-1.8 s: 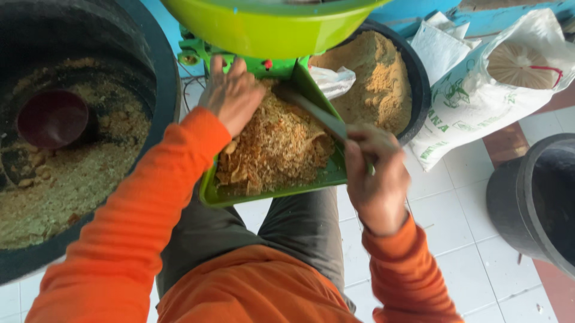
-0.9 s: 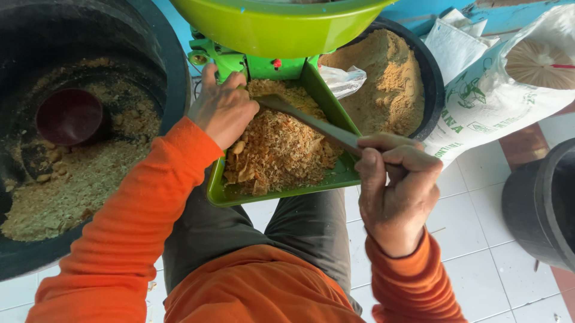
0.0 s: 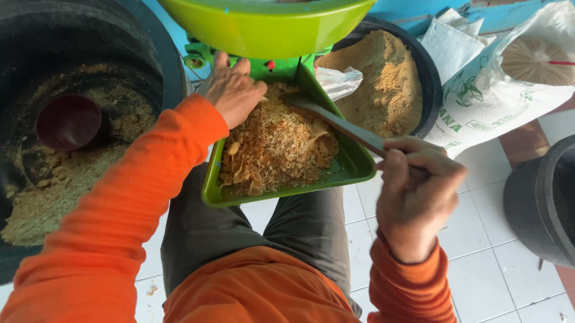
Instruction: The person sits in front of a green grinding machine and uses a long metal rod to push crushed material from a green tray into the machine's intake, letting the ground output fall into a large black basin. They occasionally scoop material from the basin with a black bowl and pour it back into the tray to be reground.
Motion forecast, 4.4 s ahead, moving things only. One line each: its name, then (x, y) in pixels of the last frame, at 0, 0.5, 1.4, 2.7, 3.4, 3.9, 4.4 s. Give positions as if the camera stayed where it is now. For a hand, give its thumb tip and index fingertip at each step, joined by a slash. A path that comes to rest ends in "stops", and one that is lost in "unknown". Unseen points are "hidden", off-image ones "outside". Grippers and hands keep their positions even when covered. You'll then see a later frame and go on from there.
long flat-tipped rod: (349, 131) (346, 123) (313, 128) (332, 130) (305, 135) (284, 120) (292, 133)
left hand: (244, 94)/(247, 101) (249, 99)/(247, 108) (242, 113)/(247, 105) (242, 129)/(266, 114) (231, 151)/(237, 133) (222, 151)/(226, 129) (222, 150)/(225, 135)
right hand: (394, 149)/(413, 159) (391, 143)/(413, 154) (343, 147)/(359, 151) (380, 159)/(394, 164) (349, 163)/(366, 170) (321, 158)/(331, 159) (323, 155)/(334, 156)

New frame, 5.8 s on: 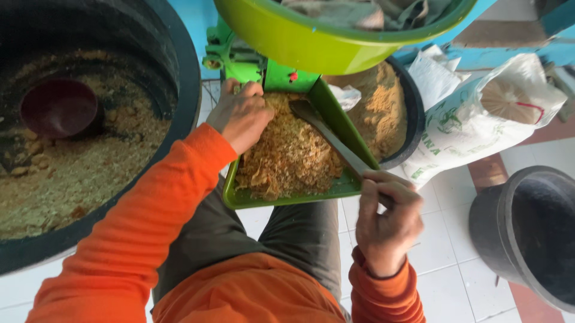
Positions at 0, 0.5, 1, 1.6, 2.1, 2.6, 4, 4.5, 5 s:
long flat-tipped rod: (341, 148) (373, 162) (346, 148) (331, 136) (328, 142) (328, 149) (409, 179) (342, 140) (360, 147)
left hand: (257, 118)/(258, 124) (262, 110)/(257, 117) (260, 124)/(250, 132) (263, 140)/(262, 130) (267, 135)/(248, 134) (268, 140)/(251, 138) (302, 161)/(311, 145) (281, 158)/(288, 143) (290, 131)/(290, 126)
right hand: (361, 175)/(374, 176) (418, 189)/(436, 192) (387, 176)/(403, 179) (353, 168)/(364, 166) (362, 170)/(376, 173) (361, 176)/(376, 179) (477, 218)/(500, 222) (376, 175)/(390, 175) (388, 177)/(401, 178)

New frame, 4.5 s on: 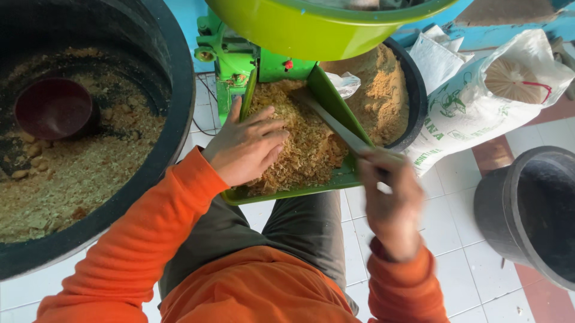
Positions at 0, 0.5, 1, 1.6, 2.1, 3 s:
long flat-tipped rod: (340, 129) (358, 136) (440, 201) (447, 204) (439, 200) (428, 197)
left hand: (278, 151)/(285, 135) (286, 122)/(286, 117) (332, 130)/(327, 124) (321, 105)/(326, 95) (319, 105)/(312, 92) (336, 104)/(327, 91)
right hand: (376, 164)/(390, 164) (388, 166)/(402, 167) (528, 254)/(540, 263) (521, 249)/(537, 257) (512, 245)/(531, 254) (492, 245)/(510, 253)

